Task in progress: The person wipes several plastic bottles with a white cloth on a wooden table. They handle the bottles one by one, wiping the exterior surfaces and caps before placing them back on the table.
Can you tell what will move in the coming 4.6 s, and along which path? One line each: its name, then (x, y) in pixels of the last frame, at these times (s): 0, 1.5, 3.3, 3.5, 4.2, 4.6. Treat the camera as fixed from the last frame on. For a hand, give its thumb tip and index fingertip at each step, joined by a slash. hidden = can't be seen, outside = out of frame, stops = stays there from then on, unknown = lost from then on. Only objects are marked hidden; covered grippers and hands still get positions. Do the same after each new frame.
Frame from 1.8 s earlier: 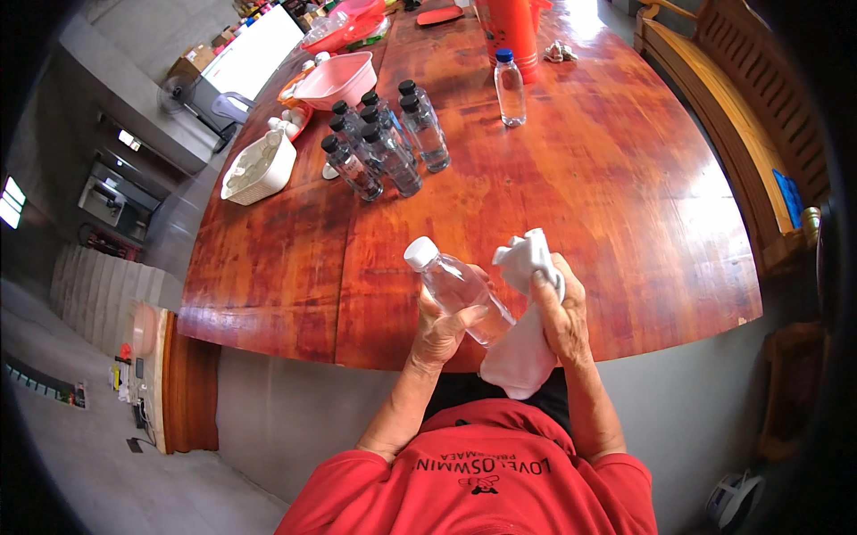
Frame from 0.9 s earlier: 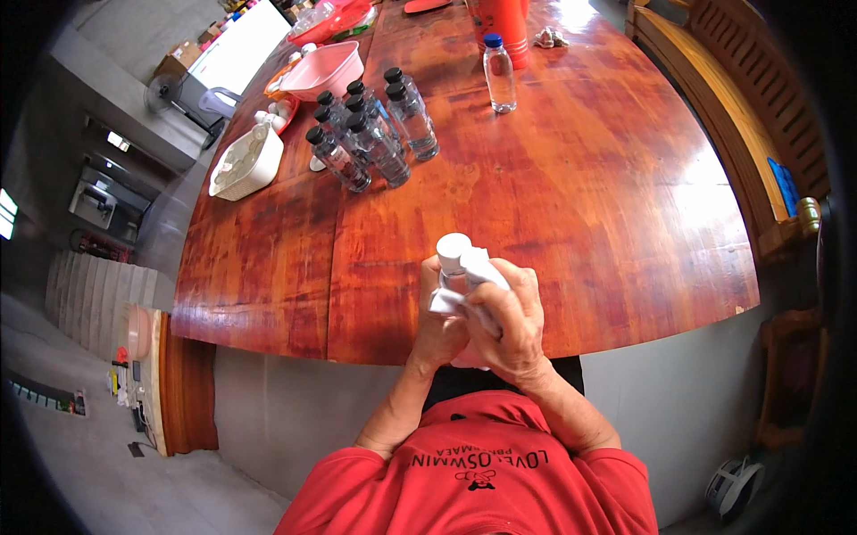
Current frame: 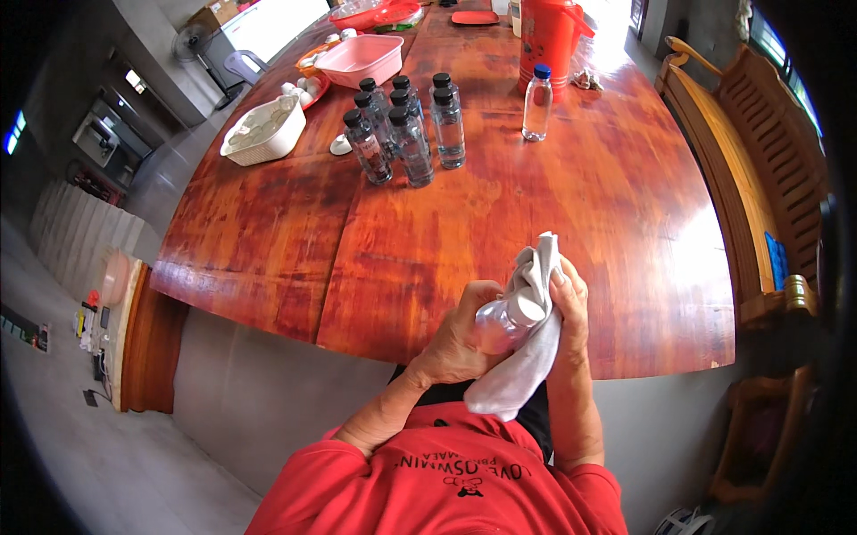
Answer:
clear bottle with white cap: (503, 322) (445, 156) (447, 147) stops
clear bottle with blue cap: (537, 106) (537, 106) (537, 106) (535, 104) (509, 245) (512, 257)
white cloth: (529, 332) (520, 335) (518, 335) (518, 335) (536, 325) (519, 293)
left hand: (520, 351)/(501, 289) (459, 165)/(419, 140) (543, 121)/(506, 86) (545, 119)/(521, 91) (520, 271)/(502, 226) (510, 260)/(512, 232)
right hand: (554, 273)/(532, 260) (530, 293)/(544, 277) (518, 307)/(537, 284) (515, 310)/(534, 285) (566, 279)/(568, 261) (536, 254)/(529, 232)

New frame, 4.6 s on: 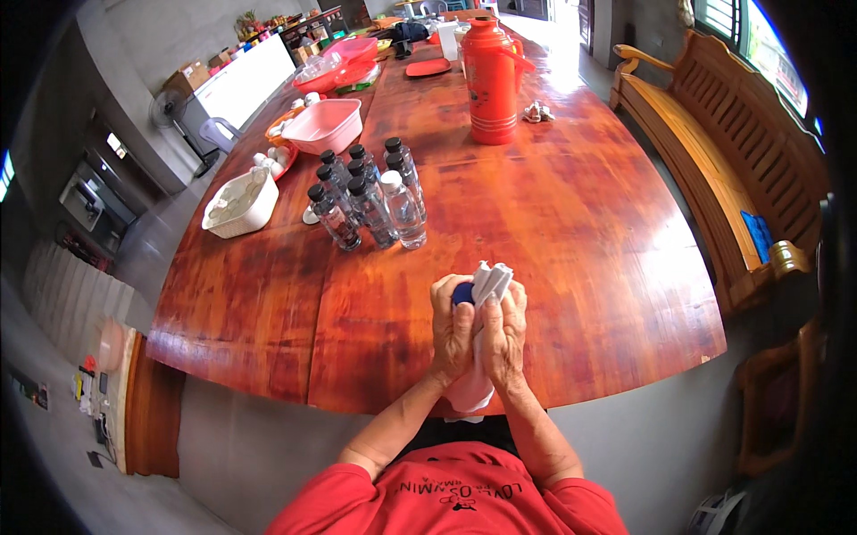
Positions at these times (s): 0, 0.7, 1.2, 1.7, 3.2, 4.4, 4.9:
white cloth: (481, 337) (475, 364) (506, 319) (450, 301) (485, 316) (500, 373) (487, 399)
left hand: (466, 309)/(468, 282) (461, 308)/(465, 283) (483, 310)/(464, 287) (492, 322)/(473, 292) (494, 330)/(466, 290) (501, 328)/(474, 289) (477, 330)/(458, 294)
right hand: (490, 300)/(484, 280) (479, 340)/(486, 318) (513, 315)/(515, 294) (444, 301)/(447, 291) (489, 296)/(480, 284) (493, 309)/(487, 307) (504, 375)/(500, 355)

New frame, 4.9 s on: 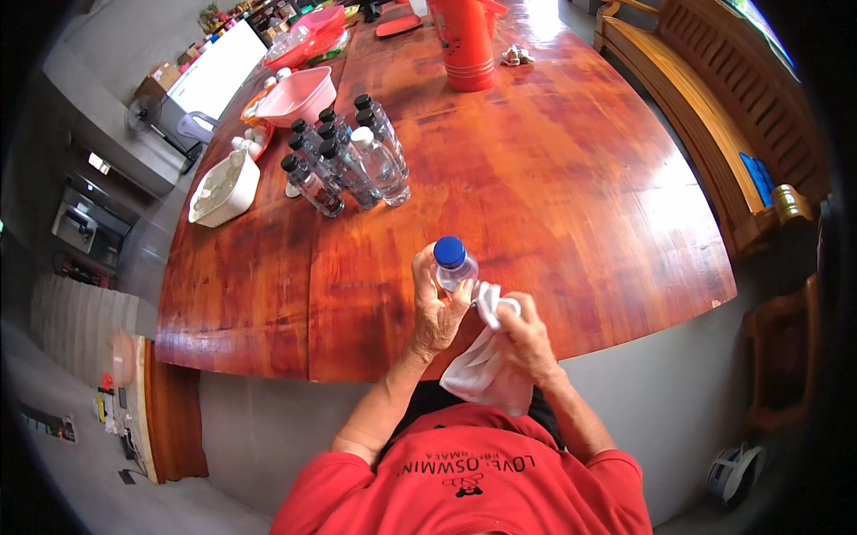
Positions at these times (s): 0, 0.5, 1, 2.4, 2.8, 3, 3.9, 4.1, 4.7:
clear bottle with blue cap: (457, 273) (447, 270) (451, 277) (410, 274) (423, 292) (411, 288) (393, 283) (406, 288) (426, 277)
white cloth: (487, 356) (468, 281) (488, 341) (439, 298) (463, 381) (471, 357) (482, 300) (462, 332) (466, 280)
left hand: (466, 283)/(442, 246) (445, 282)/(438, 244) (480, 283)/(429, 260) (396, 287)/(431, 254) (374, 325)/(436, 260) (369, 327)/(433, 269) (335, 297)/(396, 252) (332, 306)/(384, 258) (399, 282)/(427, 263)
right hand: (502, 328)/(496, 307) (470, 227)/(456, 225) (478, 329)/(487, 279) (440, 310)/(447, 277) (475, 295)/(450, 289) (483, 298)/(450, 293) (487, 300)/(489, 279) (486, 270)/(452, 268) (452, 304)/(460, 274)

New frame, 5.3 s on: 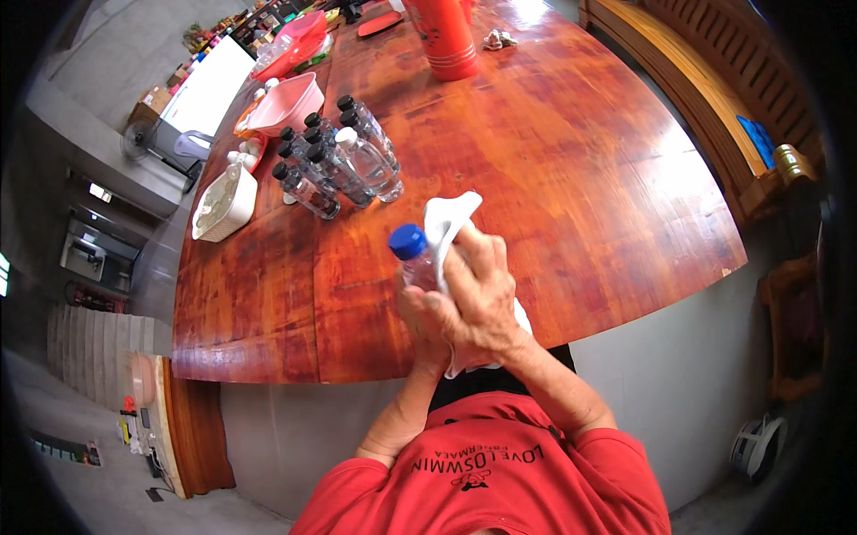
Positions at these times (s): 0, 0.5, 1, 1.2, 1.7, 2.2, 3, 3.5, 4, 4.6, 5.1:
clear bottle with blue cap: (420, 273) (395, 273) (394, 281) (401, 275) (453, 297) (452, 292) (451, 284) (434, 285) (445, 277) (443, 275) (453, 267)
white cloth: (449, 247) (458, 318) (455, 357) (474, 331) (471, 283) (434, 242) (494, 327) (453, 292) (467, 303) (476, 291) (485, 315)
left hand: (429, 289)/(430, 263) (338, 283)/(386, 241) (421, 278)/(388, 252) (416, 280)/(395, 249) (485, 327)/(450, 265) (500, 289)/(472, 247) (481, 297)/(418, 263) (464, 288)/(431, 254) (459, 260)/(439, 243) (446, 254)/(457, 221) (465, 247)/(452, 230)
right hand: (429, 294)/(433, 248) (478, 287)/(465, 265) (465, 295)/(445, 301) (462, 326)/(460, 306) (460, 249)/(444, 232) (444, 270)/(437, 242) (484, 268)/(483, 266) (441, 240)/(433, 247) (476, 257)/(463, 260) (440, 303)/(438, 243) (470, 315)/(468, 271)

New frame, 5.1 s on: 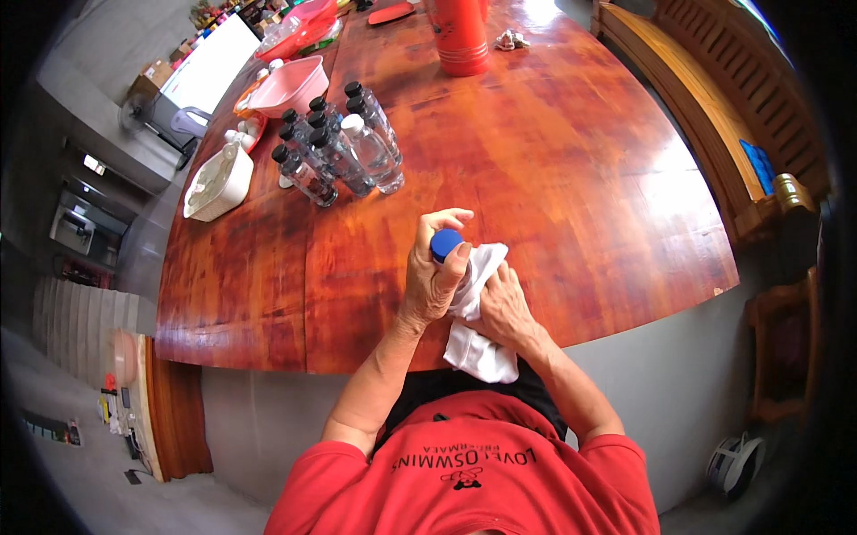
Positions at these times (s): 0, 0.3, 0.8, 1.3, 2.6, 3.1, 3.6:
clear bottle with blue cap: (453, 265) (443, 282) (432, 276) (430, 280) (422, 279) (410, 271) (399, 263)
white cloth: (477, 314) (480, 302) (465, 280) (503, 319) (471, 270) (459, 271) (454, 327)
left hand: (466, 246)/(454, 228) (441, 266)/(433, 225) (431, 268)/(432, 232) (410, 257)/(416, 244) (445, 281)/(418, 262) (454, 307)/(426, 251) (442, 273)/(401, 231)
right hand: (462, 314)/(463, 269) (473, 290)/(472, 276) (447, 276)/(443, 260) (485, 324)/(483, 307) (444, 290)/(443, 262) (460, 250)/(442, 260) (466, 274)/(446, 276)

